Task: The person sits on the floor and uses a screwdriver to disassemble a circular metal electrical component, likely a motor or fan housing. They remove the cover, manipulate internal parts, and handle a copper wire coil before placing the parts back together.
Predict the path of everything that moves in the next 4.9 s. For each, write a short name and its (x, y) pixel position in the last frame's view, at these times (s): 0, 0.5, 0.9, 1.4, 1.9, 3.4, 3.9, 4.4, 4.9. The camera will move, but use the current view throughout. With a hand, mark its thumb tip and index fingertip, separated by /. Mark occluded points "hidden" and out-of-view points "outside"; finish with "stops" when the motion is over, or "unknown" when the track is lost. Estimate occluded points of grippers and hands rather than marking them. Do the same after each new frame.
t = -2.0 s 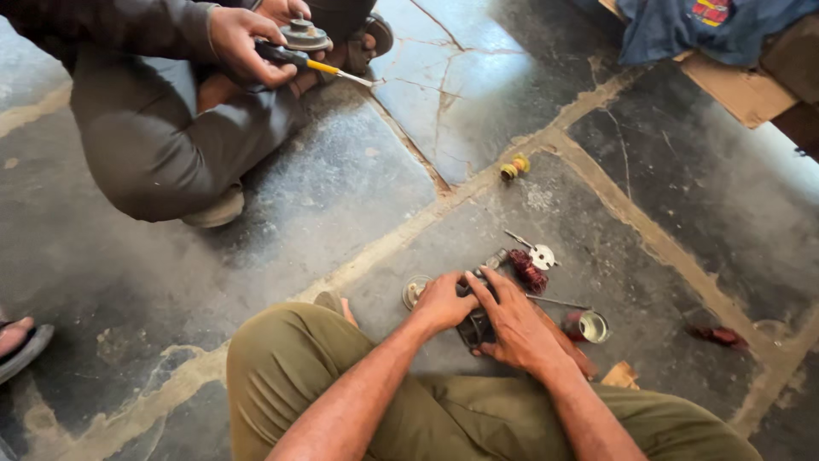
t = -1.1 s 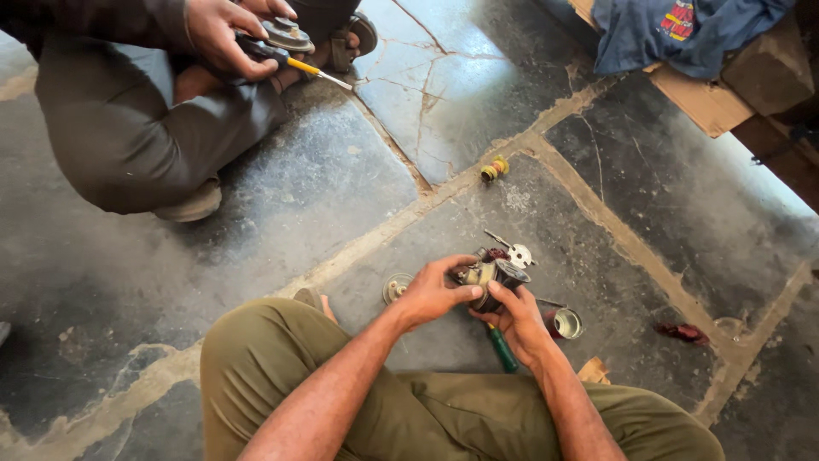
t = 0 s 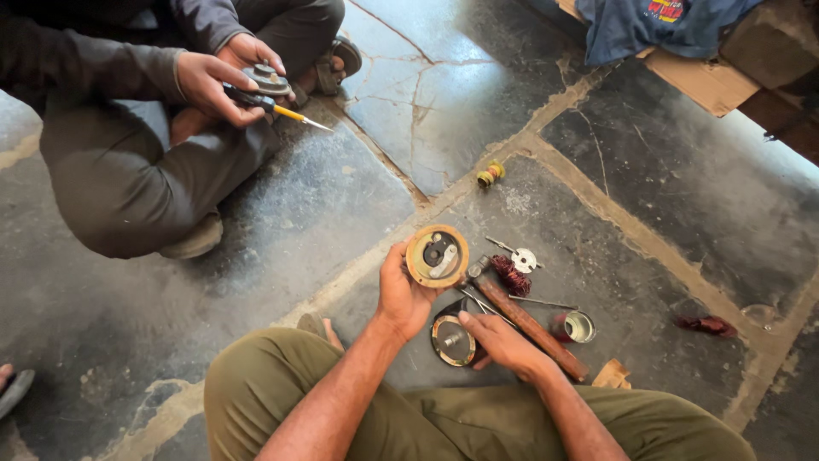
round brass-coloured metal housing: (436, 256) (438, 249) (418, 253) (409, 225) (455, 261) (458, 277) (446, 269) (468, 289) (448, 274)
green and yellow screwdriver: (488, 311) (488, 311) (488, 311) (511, 331) (513, 294) (597, 300) (679, 316) (561, 329) (727, 296)
curved tan paper gasket: (454, 275) (455, 264) (434, 271) (420, 248) hidden (525, 278) (550, 276) (577, 274) (606, 271)
left hand: (409, 238)/(441, 233) (399, 240)/(423, 223) (402, 247)/(424, 228) (377, 222)/(411, 215) (480, 275)/(448, 234) (434, 244)/(467, 259) (422, 247)/(460, 255) (452, 260)/(482, 281) (428, 249)/(467, 264)
right hand: (461, 315)/(452, 329) (507, 360)/(520, 311) (517, 337)/(518, 319) (507, 350)/(515, 332) (509, 314)/(512, 302) (547, 289)/(537, 294) (564, 279)/(570, 274) (479, 325)/(482, 312) (605, 281)/(597, 278)

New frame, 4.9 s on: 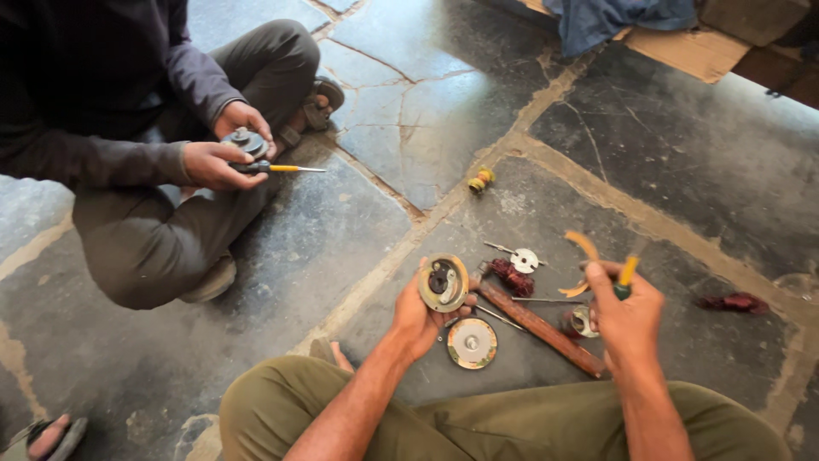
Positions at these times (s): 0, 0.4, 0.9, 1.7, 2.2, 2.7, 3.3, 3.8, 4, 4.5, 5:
round brass-coloured metal housing: (443, 282) (438, 283) (425, 275) (462, 294) (456, 295) (450, 297) (438, 280) (442, 285) (439, 286) (446, 279) (451, 288)
green and yellow screwdriver: (627, 271) (577, 272) (575, 272) (476, 303) (483, 291) (490, 279) (475, 312) (476, 316) (477, 318) (486, 307) (483, 315)
curved tan paper gasket: (589, 256) (574, 271) (556, 289) stops
left hand: (420, 261)/(460, 268) (416, 256)/(461, 265) (392, 251)/(437, 254) (434, 268)/(472, 272) unknown
right hand: (594, 265)/(587, 263) (563, 267)/(541, 260) (561, 277)/(558, 262) (457, 326)/(470, 299) (340, 292)/(346, 263) (490, 303)/(496, 276) (482, 332)/(475, 306) (480, 336)/(481, 310) (479, 334)/(479, 309) (490, 329)/(490, 301) (491, 339)/(489, 311)

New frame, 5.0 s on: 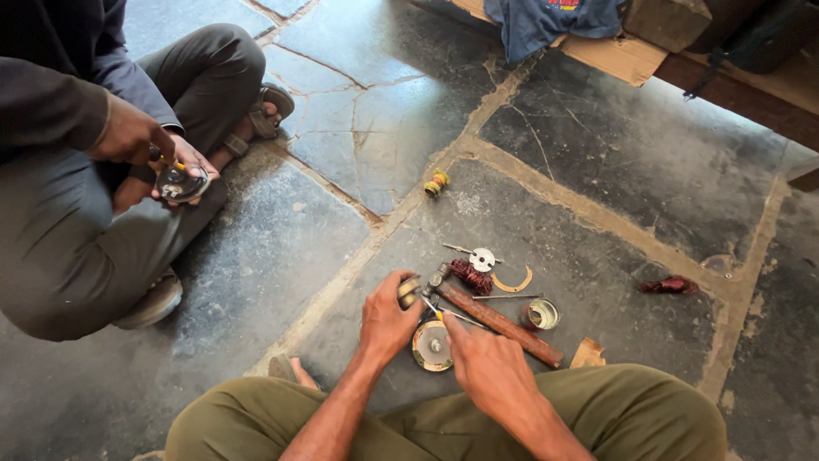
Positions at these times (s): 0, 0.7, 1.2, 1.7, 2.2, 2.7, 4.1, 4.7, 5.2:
right hand: (450, 341)/(447, 312) (451, 321)/(433, 310) (444, 332)/(429, 314) (436, 346)/(426, 304) (443, 340)/(433, 305) (453, 356)/(433, 309) (436, 334)/(428, 312) (442, 333)/(426, 314) (443, 344)/(433, 304)

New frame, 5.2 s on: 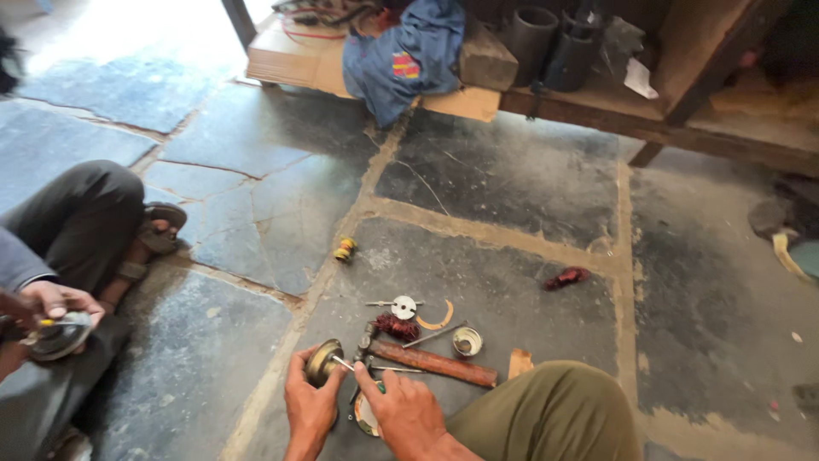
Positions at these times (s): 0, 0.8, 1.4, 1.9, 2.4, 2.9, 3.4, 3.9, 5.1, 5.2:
right hand: (380, 403)/(360, 366) (371, 387)/(358, 382) (367, 392)/(358, 380) (364, 397)/(355, 365) (373, 380)/(353, 363) (356, 396)/(346, 363) (377, 371)/(358, 384) (379, 377)/(364, 385) (374, 385)/(363, 378) (375, 389)/(366, 378)

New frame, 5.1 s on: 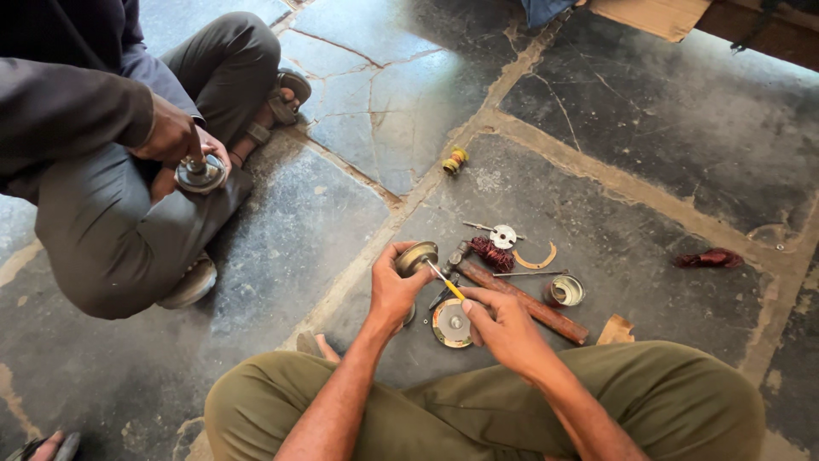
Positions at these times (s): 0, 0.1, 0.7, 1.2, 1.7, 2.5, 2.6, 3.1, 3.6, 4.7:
right hand: (464, 304)/(453, 294) (464, 308)/(455, 295) (462, 307)/(451, 293) (470, 328)/(458, 286) (471, 300)/(450, 288) (465, 298)/(446, 282) (460, 303)/(449, 281) (457, 308)/(453, 288) (462, 307)/(449, 297) (456, 314)/(451, 289)

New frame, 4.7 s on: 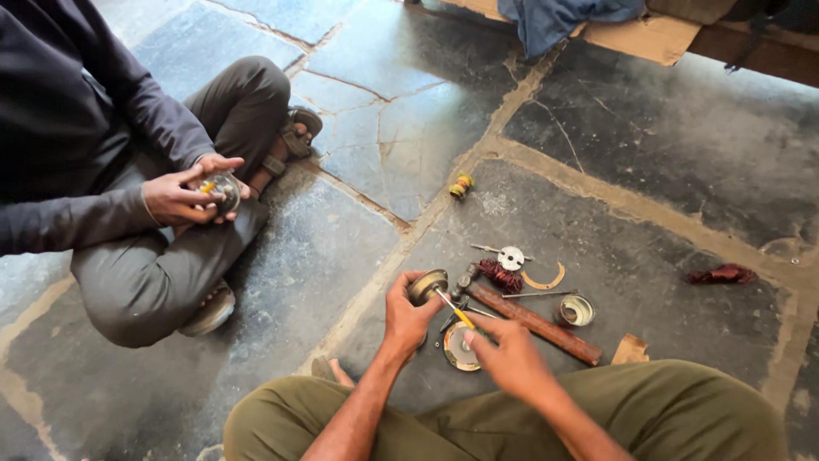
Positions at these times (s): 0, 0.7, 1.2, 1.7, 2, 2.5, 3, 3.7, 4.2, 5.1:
green and yellow screwdriver: (463, 318) (461, 315) (464, 318) (462, 315) (463, 315) (459, 315) (470, 318) (464, 313) (466, 310) (454, 297)
right hand: (467, 337)/(461, 311) (470, 323)/(457, 331) (465, 334)/(463, 314) (470, 334)/(465, 312) (469, 328)/(458, 309) (467, 335)/(459, 309) (475, 339)/(469, 309) (470, 335)/(466, 302) (475, 333)/(464, 299) (475, 321)/(473, 298)

